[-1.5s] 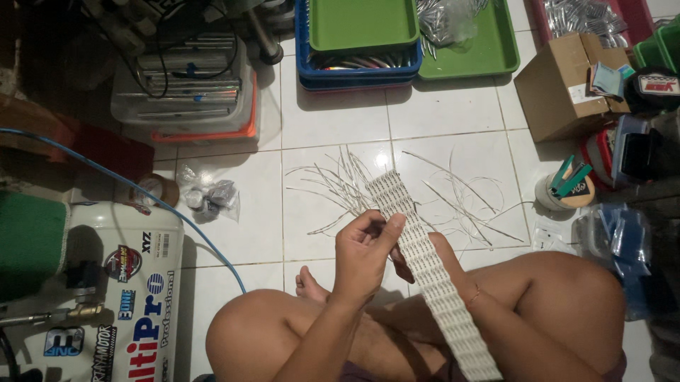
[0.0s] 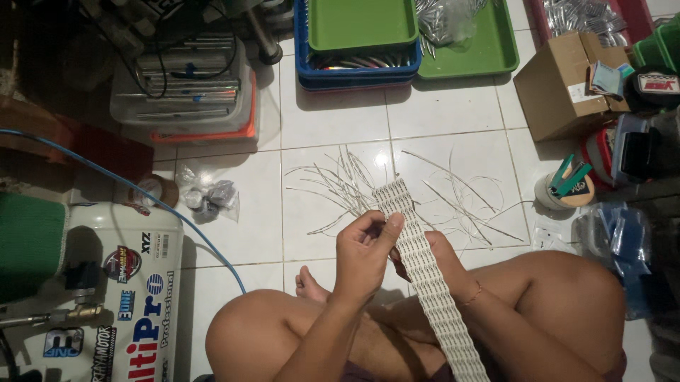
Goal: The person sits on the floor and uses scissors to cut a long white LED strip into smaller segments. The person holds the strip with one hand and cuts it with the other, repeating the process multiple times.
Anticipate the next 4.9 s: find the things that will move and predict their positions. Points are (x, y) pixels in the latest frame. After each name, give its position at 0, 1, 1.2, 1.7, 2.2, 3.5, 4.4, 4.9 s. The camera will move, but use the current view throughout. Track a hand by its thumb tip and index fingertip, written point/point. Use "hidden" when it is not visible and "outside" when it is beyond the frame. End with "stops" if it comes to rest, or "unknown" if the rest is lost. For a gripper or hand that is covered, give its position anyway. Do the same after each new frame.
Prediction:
long white patterned strip: (433, 290) (408, 303) (408, 302) (431, 298) (418, 309) (438, 304) (375, 219) (365, 208)
small metal scissors: (397, 255) (420, 239) (418, 239) (399, 258) (424, 231) (416, 208) (417, 212) (411, 221)
left hand: (401, 223)/(398, 234) (399, 221)/(391, 231) (393, 220)/(391, 229) (397, 219)/(396, 236) (408, 229)/(400, 238) (406, 227)/(404, 244) (340, 177)/(344, 177) (315, 180)/(325, 178)
right hand: (399, 259)/(406, 272) (395, 258)/(392, 264) (394, 260)/(406, 271) (389, 264)/(394, 271) (406, 254)/(393, 255) (398, 259)/(398, 265) (400, 229)/(398, 215) (390, 248)/(395, 244)

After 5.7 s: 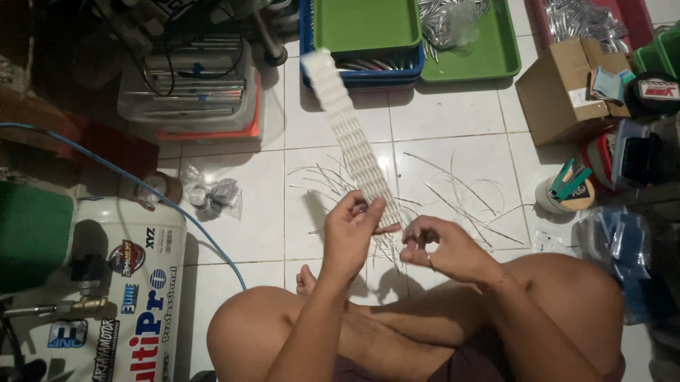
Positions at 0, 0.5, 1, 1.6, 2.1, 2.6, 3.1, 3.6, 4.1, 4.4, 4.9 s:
long white patterned strip: (353, 143) (350, 144) (347, 142) (351, 142) (350, 144) (361, 149) (370, 152) (376, 152) (374, 150) (367, 173) (365, 168)
left hand: (378, 209)/(379, 206) (385, 213)/(379, 210) (385, 213)/(380, 211) (393, 219)/(386, 214) (390, 219)/(385, 213) (394, 225)/(388, 216) (395, 230)/(388, 220) (402, 233)/(397, 224) (399, 234)/(394, 224) (381, 216)/(378, 214) (387, 219)/(383, 220)
right hand: (398, 263)/(414, 249) (394, 257)/(407, 265) (392, 255)/(408, 271) (391, 259)/(405, 270) (387, 259)/(405, 280) (392, 265)/(411, 280) (390, 262)/(402, 273) (390, 259)/(402, 273) (393, 261)/(411, 277) (394, 267)/(411, 279) (392, 270)/(406, 281)

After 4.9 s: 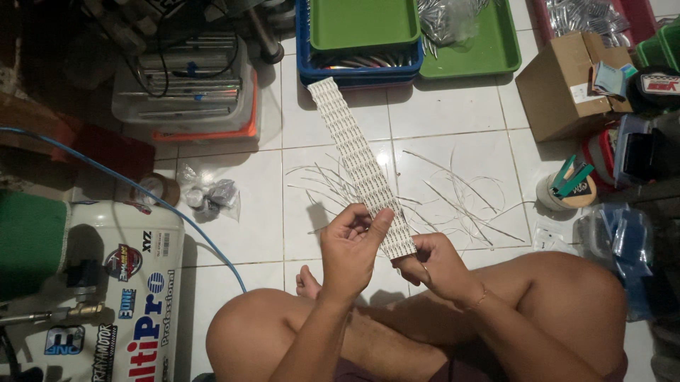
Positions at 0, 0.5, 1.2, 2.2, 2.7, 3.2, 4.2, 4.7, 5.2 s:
long white patterned strip: (363, 168) (375, 170) (380, 168) (382, 178) (377, 187) (383, 184) (396, 199) (393, 193) (388, 212)
small metal scissors: (415, 253) (415, 242) (421, 246) (429, 249) (424, 253) (418, 239) (422, 235) (426, 244) (416, 239)
left hand: (386, 219)/(383, 220) (393, 226)/(388, 228) (402, 229)/(397, 232) (404, 231)/(391, 216) (391, 222)/(387, 229) (395, 225)/(393, 229) (409, 232)/(399, 244) (403, 233)/(399, 239) (392, 224)/(386, 232)
right hand: (392, 271)/(407, 282) (394, 273)/(413, 283) (397, 269)/(413, 273) (399, 268)/(415, 272) (398, 274)/(395, 272) (393, 259)/(402, 270) (402, 260)/(402, 266) (403, 266)/(408, 272) (398, 266)/(397, 269)

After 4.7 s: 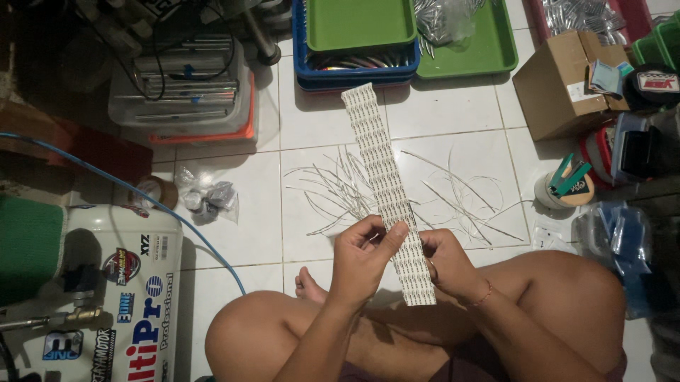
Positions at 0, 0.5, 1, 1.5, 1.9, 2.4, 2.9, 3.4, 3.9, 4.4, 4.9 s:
long white patterned strip: (390, 194) (385, 213) (399, 227) (390, 218) (388, 220) (384, 225) (390, 231) (393, 233) (402, 241) stops
left hand: (400, 233)/(396, 240) (389, 225)/(383, 233) (401, 235)/(396, 237) (393, 229)/(386, 237) (391, 227)/(386, 237) (381, 220)/(376, 225) (385, 224)/(378, 233) (389, 227)/(383, 237) (399, 231)/(389, 243) (402, 234)/(391, 245) (395, 228)/(386, 229)
right hand: (400, 267)/(406, 272) (396, 267)/(395, 269) (397, 260)/(401, 269) (394, 270)/(408, 278) (386, 271)/(407, 279) (386, 281)/(394, 277) (393, 279)/(399, 281) (387, 277)/(398, 281) (398, 274)/(397, 273) (401, 267)/(416, 275) (395, 270)/(402, 273)

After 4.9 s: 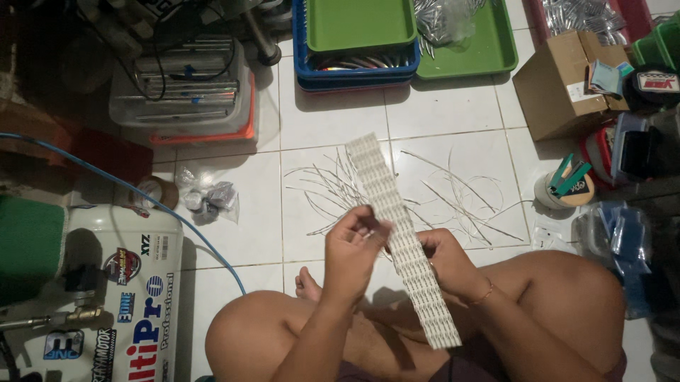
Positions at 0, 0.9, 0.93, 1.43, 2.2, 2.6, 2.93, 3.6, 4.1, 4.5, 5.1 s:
long white patterned strip: (404, 241) (401, 267) (401, 263) (403, 260) (409, 271) (407, 270) (401, 258) (408, 281) (411, 286) (416, 289) (422, 289)
left hand: (394, 228)/(386, 229) (393, 227)/(384, 241) (393, 227)/(383, 241) (395, 226)/(388, 238) (404, 233)/(390, 248) (401, 231)/(389, 232) (390, 225)/(381, 211) (396, 227)/(391, 238) (399, 231)/(394, 240) (410, 234)/(405, 239) (398, 229)/(392, 218)

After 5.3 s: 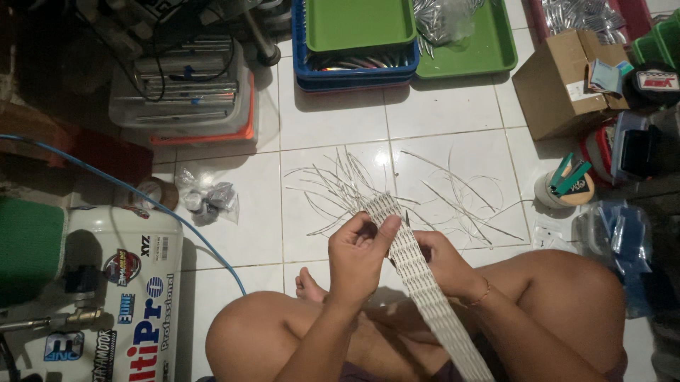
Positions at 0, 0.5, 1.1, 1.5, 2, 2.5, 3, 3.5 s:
long white patterned strip: (426, 292) (420, 297) (420, 296) (420, 303) (414, 304) (418, 306) (398, 294) (401, 278)
small metal scissors: (418, 242) (413, 239) (417, 248) (414, 236) (414, 237) (420, 246) (411, 238) (422, 212)
left hand: (397, 225)/(385, 245) (395, 228)/(385, 245) (396, 229)/(387, 243) (404, 232)/(390, 250) (403, 238)/(395, 247) (418, 241)/(409, 246) (407, 246)/(390, 256) (374, 208)/(375, 205)
right hand: (393, 273)/(397, 265) (388, 273)/(400, 275) (389, 275)/(402, 277) (392, 272)/(399, 271) (397, 261)/(403, 272) (394, 261)/(398, 277) (391, 265)/(414, 277) (389, 229)/(397, 227)

